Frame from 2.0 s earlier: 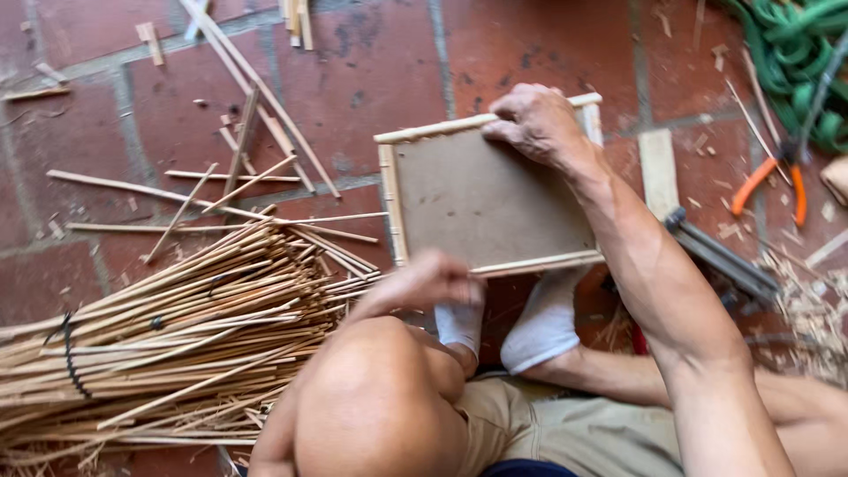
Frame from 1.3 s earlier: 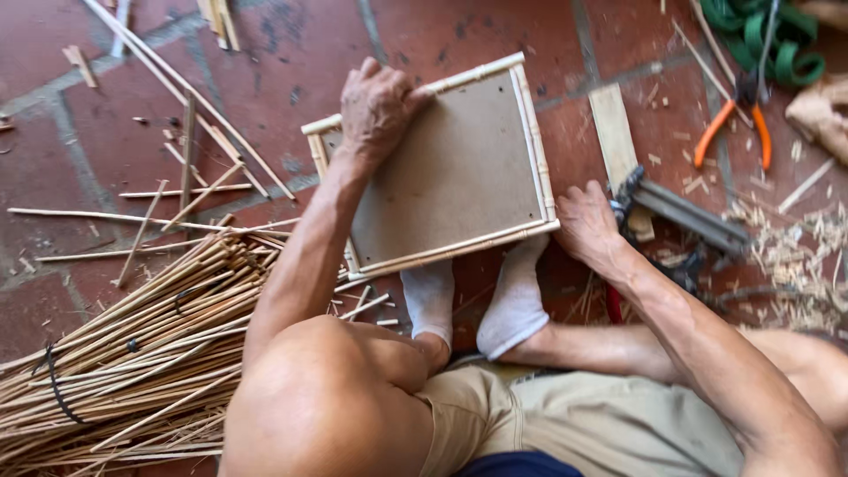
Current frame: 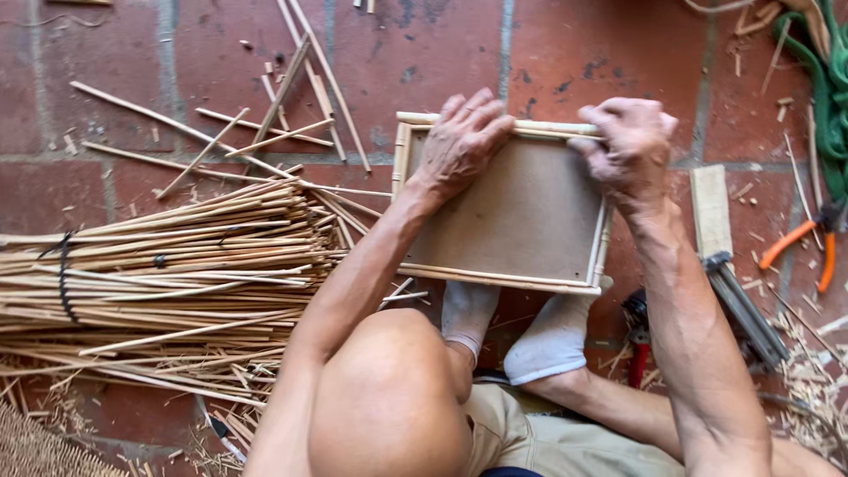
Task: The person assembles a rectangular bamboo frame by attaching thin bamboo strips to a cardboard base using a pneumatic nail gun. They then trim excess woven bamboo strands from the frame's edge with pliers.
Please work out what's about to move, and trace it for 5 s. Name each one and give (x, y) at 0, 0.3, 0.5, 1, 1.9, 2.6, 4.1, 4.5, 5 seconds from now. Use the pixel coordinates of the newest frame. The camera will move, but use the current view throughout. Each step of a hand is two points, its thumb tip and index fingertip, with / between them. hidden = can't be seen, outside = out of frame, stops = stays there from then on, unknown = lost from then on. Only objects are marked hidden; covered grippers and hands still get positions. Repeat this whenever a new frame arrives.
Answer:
thin bamboo strip: (523, 131) (510, 187) (508, 184) (520, 205) (507, 217) (508, 208) (509, 139) stops
flat wooden plank: (712, 225) (712, 225) (722, 225) (788, 194) (714, 229) outside (678, 169) stops
left hand: (500, 138)/(504, 127) (509, 200)/(514, 172) (518, 194)/(522, 169) (527, 205)/(528, 197) (523, 226)/(527, 211) (533, 218)/(533, 201) (531, 143)/(544, 133) (565, 149)/(573, 139) (566, 154)/(573, 149)
right hand: (583, 151)/(592, 126) (699, 241)/(750, 215) (700, 245)/(735, 239) (722, 187)/(730, 189) (684, 316)/(712, 278) (675, 306)/(726, 278) (533, 245)/(547, 219) stops

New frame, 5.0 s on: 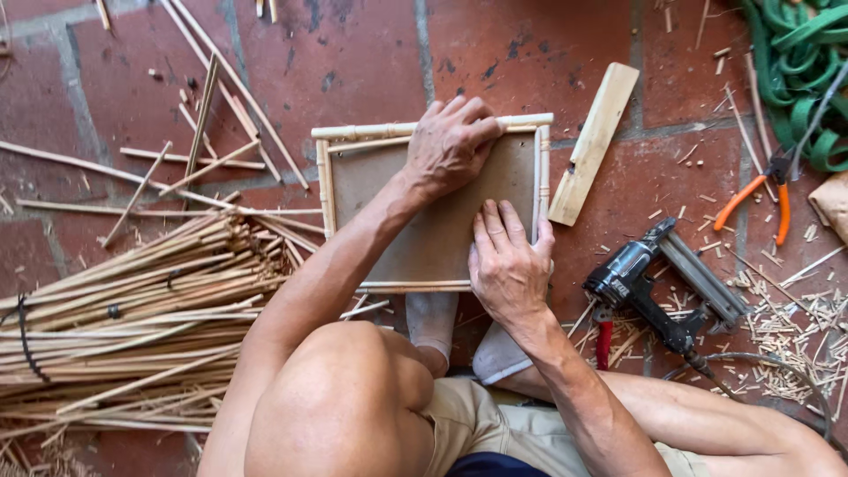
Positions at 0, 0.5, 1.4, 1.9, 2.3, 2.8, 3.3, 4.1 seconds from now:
rectangular woven bamboo basket with board base: (435, 204) (434, 204) (438, 202) (438, 203) (438, 202) (438, 204) (443, 201) (455, 201)
thin bamboo strip: (432, 135) (433, 138) (433, 135) (432, 134) (432, 132) (433, 135) (439, 129) (449, 129)
black pneumatic nail gun: (662, 285) (662, 282) (580, 212) (576, 211) (573, 218) (551, 209) (548, 207) (498, 200)
left hand: (493, 138)/(498, 131) (492, 136)/(501, 128) (496, 137)/(505, 126) (499, 135)/(509, 122) (496, 137)/(504, 127) (479, 112)/(482, 59) (428, 126)/(419, 119) (440, 124)/(430, 123)
right hand: (471, 242)/(478, 210) (643, 310)/(669, 260) (553, 225)/(557, 189) (553, 216)/(558, 183) (547, 228)/(551, 190) (529, 215)/(530, 183) (531, 222)/(526, 186) (492, 218)/(482, 183)

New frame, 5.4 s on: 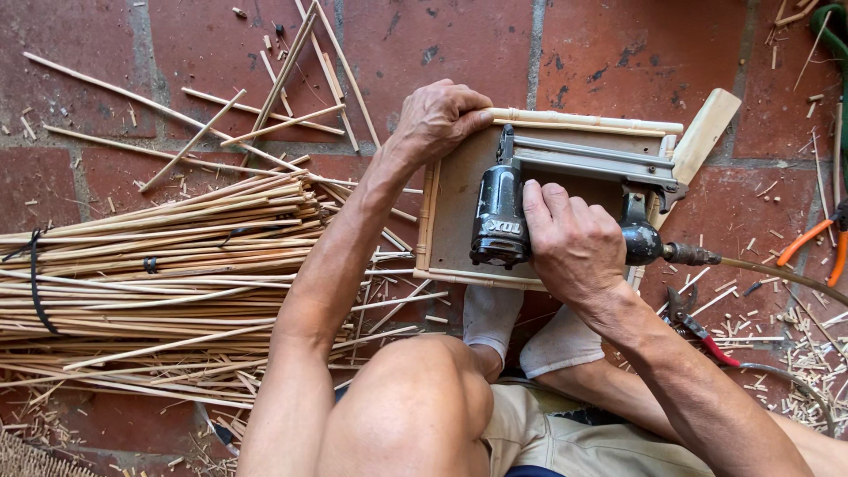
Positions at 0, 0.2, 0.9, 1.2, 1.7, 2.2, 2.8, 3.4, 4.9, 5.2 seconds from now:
rectangular woven bamboo basket with board base: (543, 203) (547, 200) (548, 196) (542, 192) (510, 177) (522, 67) (568, 128) (572, 131) (559, 146) (562, 139)
thin bamboo strip: (554, 126) (555, 123) (556, 122) (555, 120) (536, 113) hidden hidden hidden hidden hidden
flat wooden plank: (692, 155) (692, 155) (692, 155) (692, 155) (692, 155) (692, 155) (692, 155) (738, 135) (729, 151) (729, 151)
black pneumatic nail gun: (556, 199) (554, 202) (519, 192) (590, 228) (748, 296) (729, 294) (736, 302) (739, 313) stops
left hand: (490, 116)/(488, 108) (483, 108)/(489, 89) (457, 94)/(450, 101) (437, 93)/(451, 100) (429, 159)/(428, 165) (483, 111)/(483, 77) (456, 287)/(447, 276) (494, 212)/(487, 188) (482, 236)/(483, 210) (488, 223)/(482, 197)
right hand: (540, 216)/(538, 178) (536, 218)/(531, 181) (498, 205)/(493, 168) (577, 244)/(570, 205) (726, 306)/(758, 273) (681, 301)/(716, 270) (693, 306)/(717, 282) (682, 176)/(681, 162) (496, 171)/(494, 177) (554, 173)/(561, 176)

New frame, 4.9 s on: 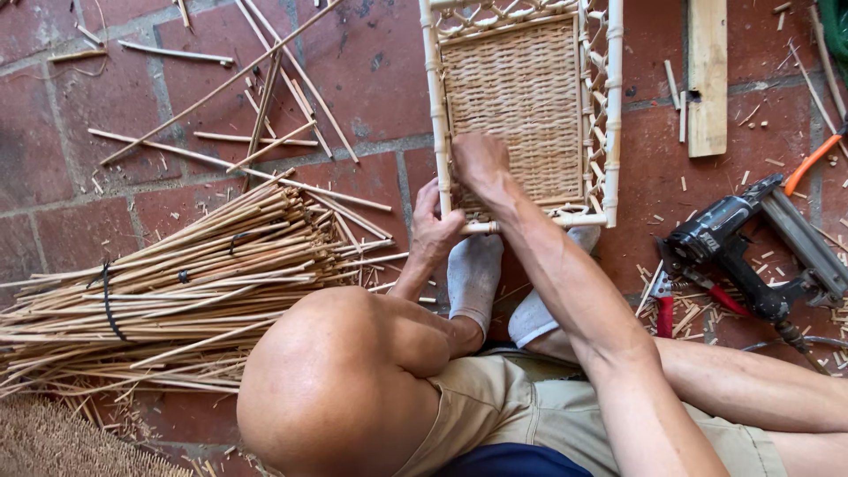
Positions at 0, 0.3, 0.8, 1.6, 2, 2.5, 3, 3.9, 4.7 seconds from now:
rectangular woven bamboo basket with board base: (519, 113) (522, 106) (520, 108) (527, 113) (519, 116) (477, 92) (475, 79) (503, 112) (526, 194)
orange-handled pliers: (819, 156) (819, 156) (819, 156) (819, 156) (819, 156) (819, 156) (819, 156) (811, 207) (624, 245)
short bamboo offcut: hidden (497, 127) (746, 2) hidden hidden hidden hidden hidden hidden
left hand: (457, 212)/(455, 188) (460, 199)/(453, 176) (460, 200)/(448, 179) (459, 206)/(450, 181) (455, 203)/(448, 180) (463, 200)/(464, 181) (468, 333)/(471, 327) (395, 84)/(393, 81) (478, 333)/(448, 271)
right hand: (468, 151)/(467, 156) (511, 138)/(519, 140) (509, 46)/(502, 36) (483, 95)/(489, 88) (663, 206)/(667, 196) (634, 317)/(669, 313) (711, 247)/(722, 242) (776, 229)/(798, 205) (643, 258)/(650, 242)

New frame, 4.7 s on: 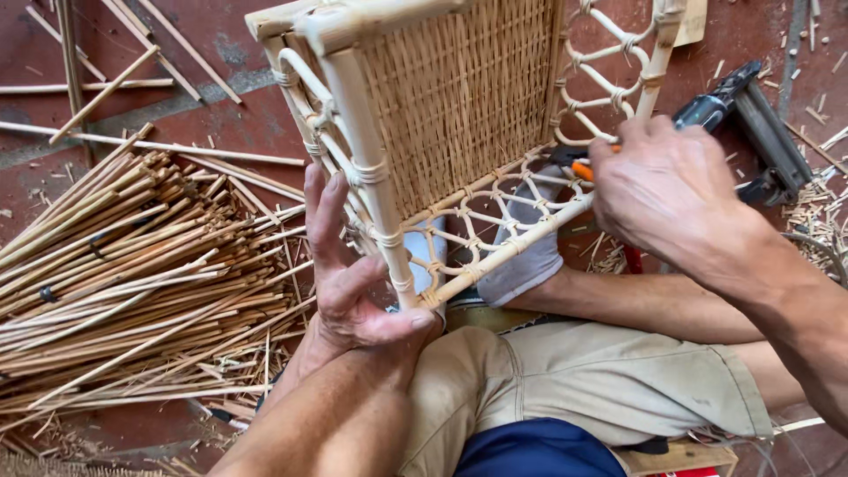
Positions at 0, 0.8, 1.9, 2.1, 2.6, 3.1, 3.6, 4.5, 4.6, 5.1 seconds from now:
rectangular woven bamboo basket with board base: (470, 119) (447, 98) (452, 110) (452, 111) (454, 114) (448, 111) (444, 106) (432, 113) (433, 115) (450, 104)
orange-handled pliers: (586, 163) (441, 185) (472, 157) (461, 166) (505, 151) (486, 123) (609, 35) (626, 29) (625, 29) (648, 86)
left hand: (435, 312)/(384, 251) (375, 246)/(362, 209) (375, 241)/(362, 213) (374, 241)/(363, 215) (378, 245)/(363, 215) (368, 230)/(352, 198) (452, 201)/(465, 187) (488, 174)/(512, 169) (482, 177)/(502, 174) (333, 132)/(333, 108)
right hand: (609, 177)/(615, 156) (468, 198)/(441, 169) (521, 168)/(478, 137) (497, 178)/(459, 147) (545, 166)/(526, 135) (517, 137)/(497, 103) (568, 67)/(588, 13) (585, 73)/(606, 28) (582, 74)/(607, 27) (598, 120)/(639, 68)

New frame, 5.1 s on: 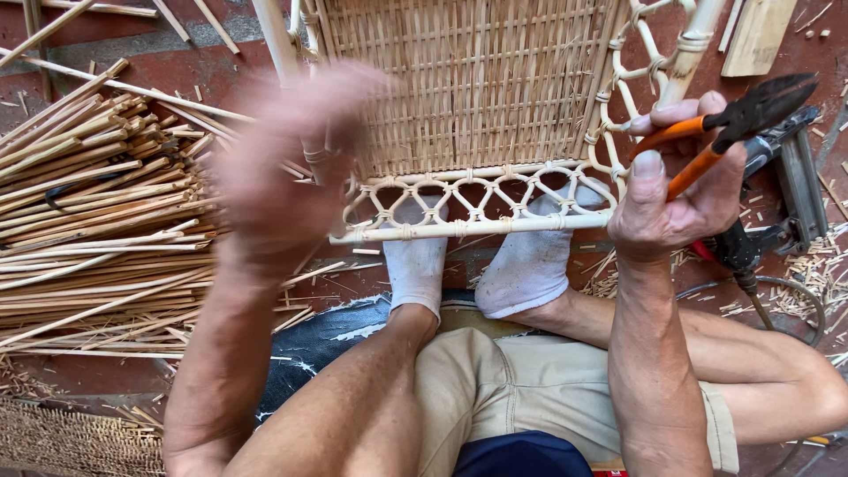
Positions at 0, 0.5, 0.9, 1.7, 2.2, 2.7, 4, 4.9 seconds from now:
rectangular woven bamboo basket with board base: (477, 93) (466, 131) (483, 214) (486, 241) (462, 236) (454, 236) (456, 222) (477, 218)
orange-handled pliers: (716, 133) (689, 115) (690, 120) (576, 162) (553, 201) (518, 253) (534, 221) (504, 267)
left hand: (350, 129)/(355, 102) (307, 121)/(300, 26) (399, 340)/(325, 195) (454, 471)/(393, 270) (389, 473)/(368, 301) (391, 461)/(370, 303) (399, 409)/(367, 301) (383, 386)/(349, 291)
right hand: (648, 157)/(708, 106) (646, 128)/(666, 95) (676, 141)/(688, 91) (615, 166)/(632, 143) (586, 208)/(595, 189) (551, 267)/(531, 222) (598, 237)/(583, 216) (544, 271)/(547, 252)

